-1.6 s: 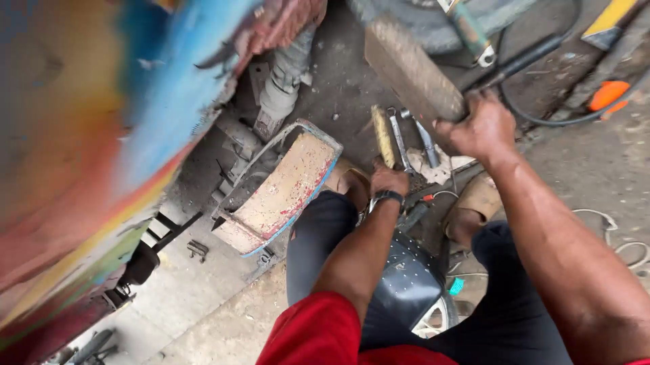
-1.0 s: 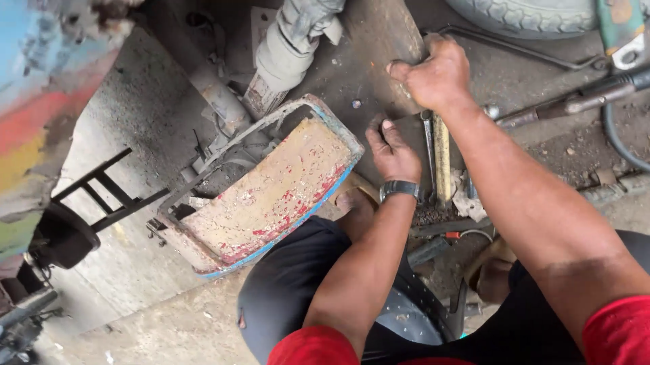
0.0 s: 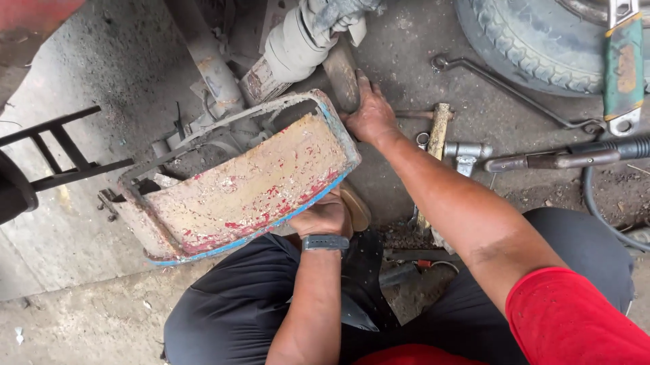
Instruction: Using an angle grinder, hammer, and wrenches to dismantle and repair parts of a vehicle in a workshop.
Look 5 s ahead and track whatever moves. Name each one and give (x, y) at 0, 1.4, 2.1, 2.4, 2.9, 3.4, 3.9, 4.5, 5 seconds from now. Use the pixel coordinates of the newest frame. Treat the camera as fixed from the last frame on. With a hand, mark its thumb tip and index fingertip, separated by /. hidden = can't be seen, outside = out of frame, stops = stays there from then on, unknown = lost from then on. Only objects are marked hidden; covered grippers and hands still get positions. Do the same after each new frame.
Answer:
brown wooden block: (342, 77) (345, 77) (346, 83) (365, 92) (339, 108) (333, 105) (341, 112) (355, 114) (355, 114)
left hand: (294, 179)/(316, 164) (362, 28)/outside (363, 23)/(324, 24) (357, 18)/(314, 10) (358, 26)/outside (363, 17)/(331, 15) (354, 22)/(328, 17) (343, 47)/(323, 45) (339, 9)/(315, 3)
right hand: (339, 113)/(359, 72) (340, 123)/(358, 75) (361, 119)/(368, 87) (375, 144)/(384, 106) (344, 145)/(366, 110) (341, 132)/(358, 105) (359, 127)/(364, 116) (445, 188)/(464, 178) (453, 166)/(473, 156)

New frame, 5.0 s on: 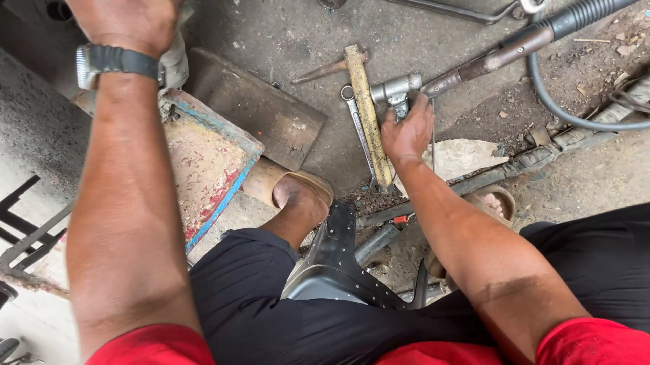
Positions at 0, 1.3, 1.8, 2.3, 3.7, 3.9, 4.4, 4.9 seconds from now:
brown wooden block: (256, 107) (266, 110) (257, 107) (288, 106) (215, 91) (221, 90) (244, 96) (244, 96)
yellow-handled chipping hammer: (367, 114) (367, 114) (367, 114) (367, 114) (367, 114) (367, 114) (363, 133) (362, 106)
silver all-metal hammer: (400, 103) (399, 119) stops
right hand: (394, 119)/(412, 100) (302, 137)/(332, 109) (284, 114)/(305, 104) (297, 77)/(301, 64) (236, 93)/(253, 40) (240, 94)/(259, 45) (316, 65)/(316, 51) (366, 154)/(376, 138)

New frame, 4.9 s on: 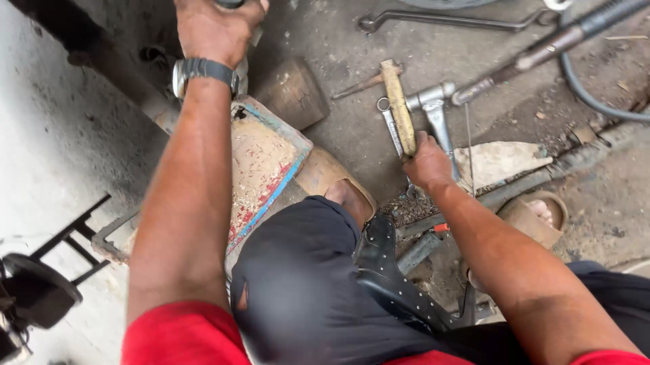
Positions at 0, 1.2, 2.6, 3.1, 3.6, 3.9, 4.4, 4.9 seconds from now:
yellow-handled chipping hammer: (400, 112) (343, 122) (238, 121) (233, 132) (222, 135) (194, 147) (223, 137) (236, 116)
silver all-metal hammer: (437, 120) (431, 115) (456, 116) (432, 134) (529, 155) (367, 72) (519, 126) (571, 299)
right hand: (406, 155)/(415, 140) (420, 150)/(445, 137) (442, 120)/(438, 111) (398, 125)/(413, 109) (452, 137)/(464, 142) (347, 94)/(353, 98) (427, 114)/(446, 117) (621, 273)/(607, 252)

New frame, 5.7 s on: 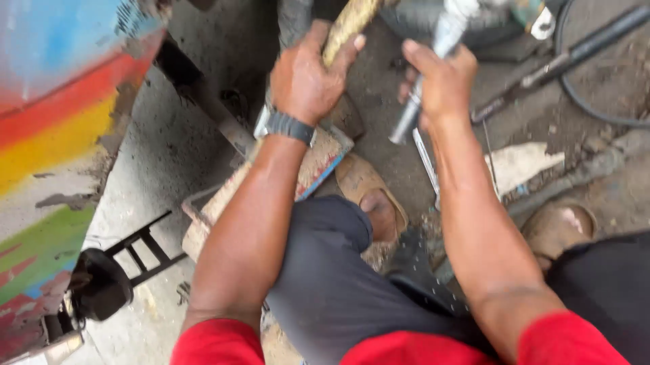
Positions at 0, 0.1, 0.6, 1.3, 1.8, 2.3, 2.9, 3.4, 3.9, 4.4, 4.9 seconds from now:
yellow-handled chipping hammer: (337, 43) (327, 33) (321, 31) (328, 26) (323, 19) (338, 48) (327, 28) (323, 22) (325, 19) (331, 28) (325, 17)
silver all-metal hammer: (443, 43) (490, 42) (472, 40) (578, 106) (523, 93) (459, 52) (456, 51) (487, 75) (419, 40) (412, 44) (398, 41)
left hand: (357, 38)/(331, 34) (353, 34)/(328, 27) (353, 28)/(328, 29) (347, 25)/(323, 18) (339, 18)/(322, 25) (349, 29)/(337, 51) (348, 31)/(324, 30) (342, 25)/(316, 17) (338, 20)/(310, 17) (347, 24)/(315, 30) (341, 8)/(311, 21)
right hand: (407, 43)/(424, 47) (453, 40)/(481, 43) (436, 41)/(459, 47) (512, 46)/(488, 61) (450, 57)/(467, 56) (407, 46)/(422, 54) (407, 47)/(418, 54) (432, 57)/(445, 56) (386, 39)/(400, 46) (380, 48)/(397, 54) (373, 44)/(393, 58)

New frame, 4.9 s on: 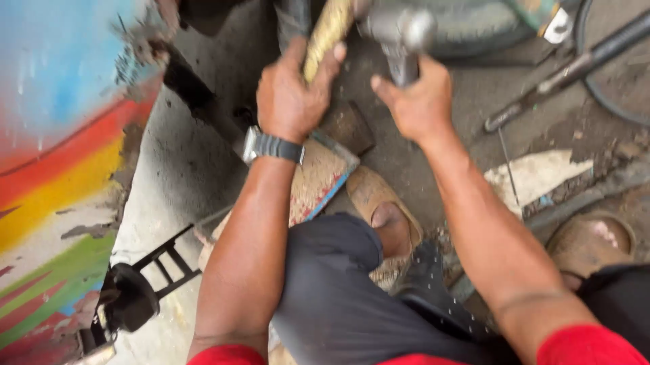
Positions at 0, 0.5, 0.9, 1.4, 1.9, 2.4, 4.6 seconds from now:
yellow-handled chipping hammer: (322, 49) (322, 48) (308, 37) (313, 36) (312, 39) (311, 45) (390, 101)
silver all-metal hammer: (402, 61) (422, 56) (396, 47) (401, 38) (415, 41) (452, 47) (478, 165)
left hand: (336, 41)/(310, 51) (335, 44)/(308, 51) (337, 41)/(313, 56) (328, 38)/(304, 48) (331, 42)/(303, 45) (332, 55)/(313, 64) (202, 13)/(204, 13)
right hand: (377, 65)/(398, 78) (389, 59)/(408, 67) (372, 61)/(381, 57) (368, 50)/(385, 60) (380, 46)/(399, 53) (408, 47)/(418, 59) (467, 180)/(479, 187)

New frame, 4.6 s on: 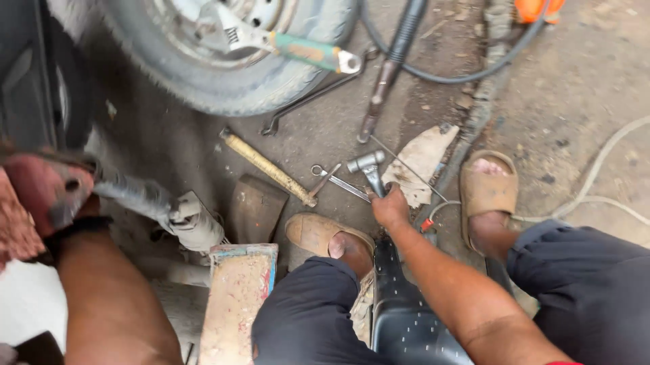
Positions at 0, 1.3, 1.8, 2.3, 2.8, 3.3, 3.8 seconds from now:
right hand: (372, 195)/(386, 190) outside outside outside unknown

